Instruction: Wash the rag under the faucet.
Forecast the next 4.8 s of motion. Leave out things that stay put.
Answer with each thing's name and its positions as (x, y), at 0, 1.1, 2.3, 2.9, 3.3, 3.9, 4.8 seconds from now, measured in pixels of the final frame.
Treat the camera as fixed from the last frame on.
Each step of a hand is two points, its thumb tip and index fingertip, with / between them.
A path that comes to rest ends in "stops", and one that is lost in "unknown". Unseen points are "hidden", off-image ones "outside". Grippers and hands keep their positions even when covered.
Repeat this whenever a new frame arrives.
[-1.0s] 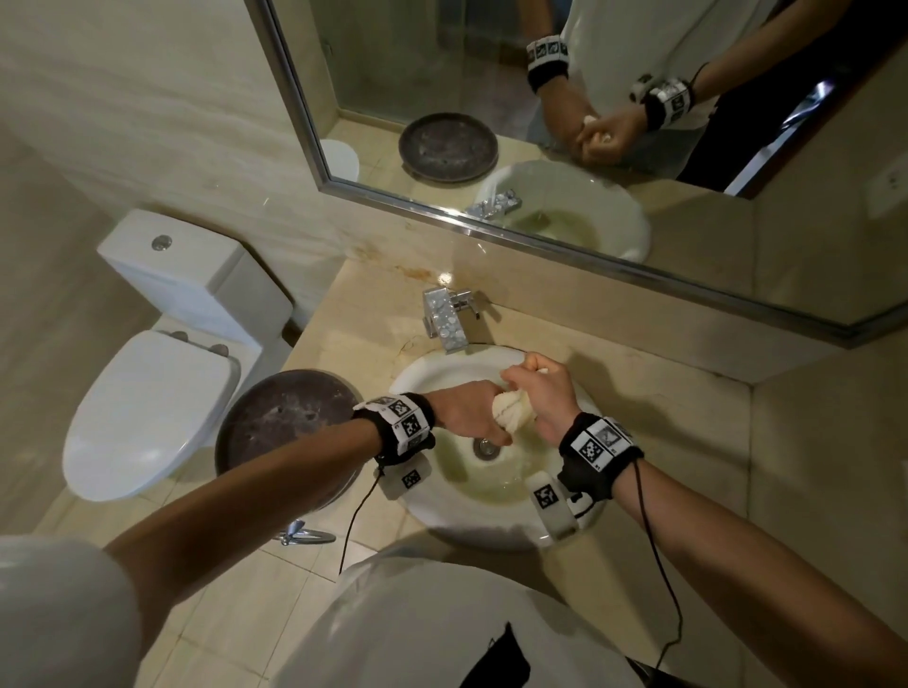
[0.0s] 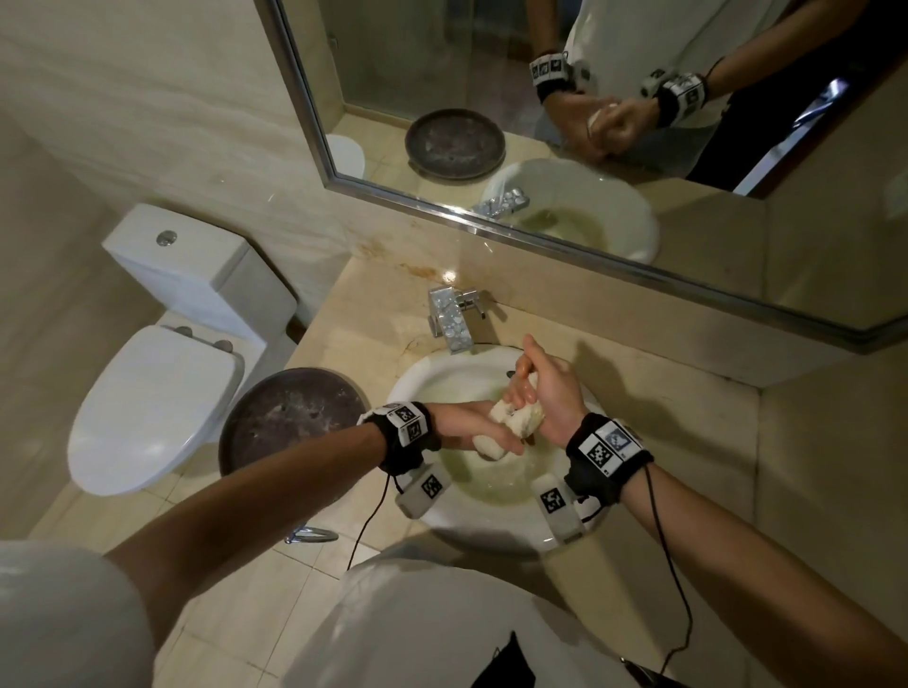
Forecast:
small cream rag: (514, 424) (517, 428) (512, 402) (515, 420) (513, 426) (522, 419) (509, 418)
left hand: (530, 455)/(533, 445) (497, 436)/(495, 421) (516, 439)/(508, 425) (511, 440)/(508, 413) (494, 433)/(492, 412) (503, 424)/(501, 407) (505, 440)/(494, 434)
right hand: (525, 339)/(523, 378) (550, 403)/(543, 412) (511, 336)/(534, 369) (542, 387)/(538, 398) (515, 421)/(515, 423) (542, 415)/(541, 409) (544, 381)/(538, 392)

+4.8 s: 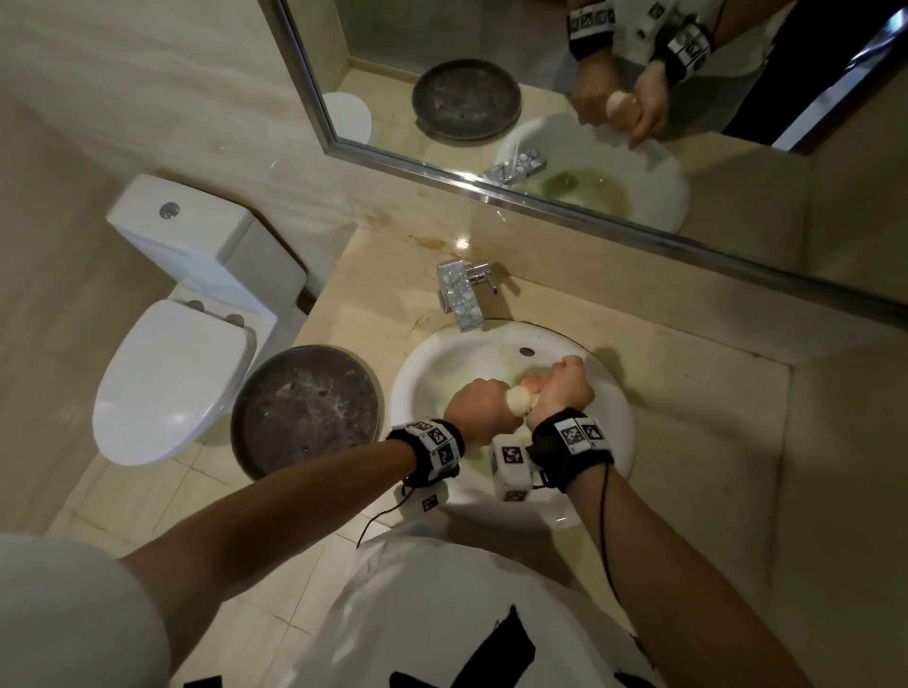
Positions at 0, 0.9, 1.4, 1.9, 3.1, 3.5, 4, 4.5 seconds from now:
small cream rag: (521, 400) (523, 417) (537, 418) (542, 413) (497, 402) (410, 408) (286, 402) (296, 414)
left hand: (517, 422)/(505, 416) (503, 420)/(500, 410) (516, 417)/(511, 409) (519, 413)/(513, 405) (467, 430)/(467, 393) (404, 442)/(390, 412) (272, 444)/(273, 403) (275, 435)/(281, 413)
right hand: (558, 362)/(552, 375) (548, 418)/(543, 434) (542, 431)/(534, 431) (550, 411)/(545, 414) (514, 416)/(509, 391) (441, 412)/(426, 396) (312, 404)/(286, 388) (322, 410)/(305, 398)

